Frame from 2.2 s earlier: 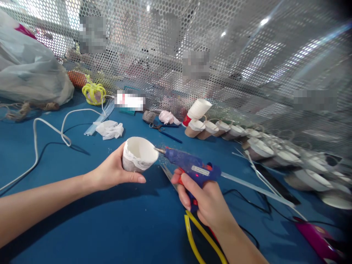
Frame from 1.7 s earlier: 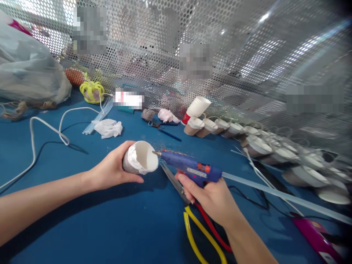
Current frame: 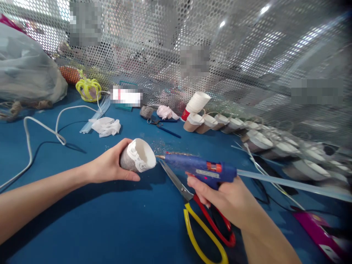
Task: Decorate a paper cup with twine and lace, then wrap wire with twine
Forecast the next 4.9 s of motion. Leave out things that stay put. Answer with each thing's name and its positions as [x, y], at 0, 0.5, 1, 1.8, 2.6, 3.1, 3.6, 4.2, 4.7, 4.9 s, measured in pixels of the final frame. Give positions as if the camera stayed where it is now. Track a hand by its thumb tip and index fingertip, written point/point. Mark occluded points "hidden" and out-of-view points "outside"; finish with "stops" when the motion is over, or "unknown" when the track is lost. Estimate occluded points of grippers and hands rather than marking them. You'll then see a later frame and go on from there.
blue hot glue gun: [201, 169] [186, 159] [184, 160] [199, 165] [194, 166] [199, 166] [201, 165] [198, 167] [199, 166] [202, 162]
left hand: [139, 178]/[139, 147] [140, 161]/[146, 150] [143, 167]/[139, 141] [141, 167]/[134, 140] [141, 173]/[138, 143] [141, 180]/[142, 148] [139, 184]/[145, 153] [139, 182]/[144, 152] [139, 177]/[142, 145] [139, 175]/[140, 143]
right hand: [187, 174]/[194, 189] [180, 161]/[172, 170] [176, 163]/[168, 170] [182, 169]/[187, 185] [181, 177]/[185, 191] [183, 172]/[197, 192] [185, 174]/[195, 190] [184, 178]/[206, 201] [185, 178]/[191, 187] [188, 173]/[187, 178]

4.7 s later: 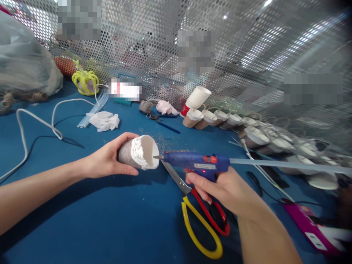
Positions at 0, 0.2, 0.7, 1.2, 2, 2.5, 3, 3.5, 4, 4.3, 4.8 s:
paper cup with twine and lace: [139, 153] [138, 148] [136, 146] [136, 146] [137, 147] [138, 148] [139, 154] [138, 153] [136, 148] [136, 149] [135, 143]
blue hot glue gun: [199, 161] [202, 157] [195, 154] [194, 154] [182, 155] [191, 154] [185, 155] [187, 153] [188, 152] [185, 155] [196, 160]
left hand: [138, 172]/[142, 140] [139, 170]/[139, 138] [139, 166]/[130, 133] [140, 165]/[135, 133] [140, 163]/[136, 136] [140, 166]/[138, 137] [138, 175]/[144, 145] [138, 174]/[143, 145] [141, 170]/[134, 138] [142, 170]/[135, 138] [136, 158]/[132, 132]
right hand: [185, 172]/[190, 181] [188, 167]/[186, 173] [183, 163]/[178, 168] [183, 164]/[178, 170] [176, 163]/[170, 168] [181, 163]/[175, 165] [180, 163]/[173, 167] [182, 163]/[175, 168] [181, 160]/[174, 164] [178, 164]/[171, 167] [179, 164]/[180, 174]

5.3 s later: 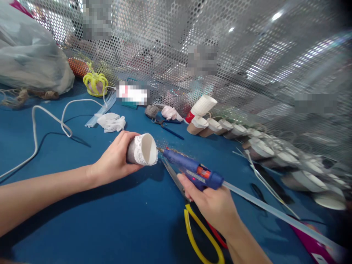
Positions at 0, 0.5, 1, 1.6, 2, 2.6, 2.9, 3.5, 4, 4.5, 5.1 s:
paper cup with twine and lace: [142, 150] [142, 150] [141, 148] [139, 145] [138, 144] [144, 150] [144, 152] [144, 152] [144, 155] [144, 159] [145, 146]
blue hot glue gun: [194, 170] [193, 170] [192, 170] [191, 173] [190, 174] [197, 159] [190, 162] [192, 169] [197, 167] [192, 166] [199, 158]
left hand: [141, 163]/[141, 138] [141, 162]/[141, 139] [140, 160]/[140, 137] [139, 157]/[138, 134] [138, 155]/[137, 132] [145, 169]/[141, 139] [148, 170]/[142, 142] [146, 168]/[141, 141] [146, 171]/[143, 143] [145, 176]/[145, 148] [144, 163]/[144, 139]
right hand: [179, 178]/[186, 196] [178, 173]/[176, 172] [179, 175]/[176, 174] [177, 176]/[176, 177] [176, 181]/[176, 182] [188, 165]/[180, 168] [179, 167]/[172, 171] [178, 172]/[175, 178] [183, 171]/[180, 181] [182, 173]/[189, 190] [191, 162]/[180, 166]

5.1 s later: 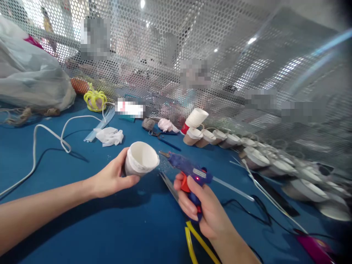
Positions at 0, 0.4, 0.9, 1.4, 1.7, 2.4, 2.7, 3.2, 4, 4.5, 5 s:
blue hot glue gun: [192, 170] [185, 172] [194, 176] [196, 176] [192, 181] [192, 183] [192, 182] [191, 182] [191, 185] [192, 170] [193, 172]
left hand: [140, 177]/[140, 152] [143, 181]/[140, 153] [138, 181]/[140, 157] [138, 180]/[141, 151] [140, 181]/[142, 153] [135, 173]/[139, 148] [136, 174]/[140, 149] [134, 171]/[139, 146] [135, 170]/[136, 144] [143, 187]/[143, 152] [143, 190]/[143, 154]
right hand: [185, 175]/[176, 180] [180, 176]/[170, 182] [180, 180]/[176, 186] [182, 181]/[180, 191] [177, 186]/[182, 197] [178, 188]/[192, 211] [179, 188]/[192, 211] [179, 189]/[183, 205] [178, 191]/[180, 199] [186, 177]/[178, 180] [183, 180]/[175, 183]

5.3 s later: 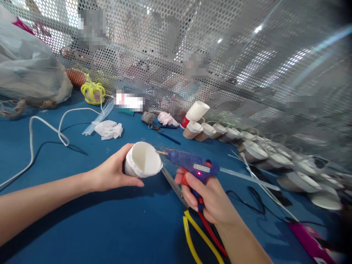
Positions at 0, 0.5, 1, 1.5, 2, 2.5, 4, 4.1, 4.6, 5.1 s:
paper cup with twine and lace: [143, 161] [143, 161] [144, 167] [145, 170] [146, 174] [146, 179] [141, 165] [142, 165] [143, 156] [144, 159]
blue hot glue gun: [194, 165] [194, 161] [189, 162] [194, 166] [191, 162] [186, 166] [190, 173] [194, 170] [192, 158] [181, 163]
left hand: [143, 183]/[144, 147] [144, 186]/[146, 149] [146, 195]/[151, 157] [145, 200]/[154, 162] [141, 207]/[156, 165] [138, 213]/[157, 170] [140, 188]/[143, 154] [141, 187]/[144, 152] [141, 175]/[142, 145] [144, 180]/[142, 148]
right hand: [182, 172]/[176, 177] [189, 168]/[181, 171] [185, 169]/[178, 174] [188, 176]/[180, 176] [185, 174]/[179, 178] [182, 175]/[175, 178] [179, 182]/[181, 189] [181, 179]/[179, 186] [190, 165]/[181, 169] [182, 169]/[174, 173]

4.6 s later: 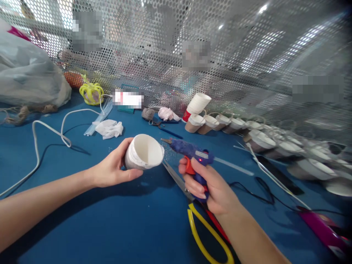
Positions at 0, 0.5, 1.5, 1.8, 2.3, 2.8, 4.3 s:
paper cup with twine and lace: [144, 153] [145, 155] [143, 159] [144, 164] [143, 157] [142, 155] [144, 164]
blue hot glue gun: [193, 152] [182, 157] [193, 158] [194, 160] [199, 153] [186, 157] [196, 166]
left hand: [142, 171]/[143, 142] [146, 176]/[143, 145] [144, 177]/[143, 149] [143, 184]/[146, 156] [143, 179]/[144, 146] [145, 176]/[144, 144] [144, 187]/[149, 160]
right hand: [191, 159]/[182, 164] [183, 163]/[175, 167] [182, 165]/[179, 174] [185, 169]/[181, 176] [190, 161]/[186, 166] [183, 163]/[174, 168] [181, 174]/[190, 189]

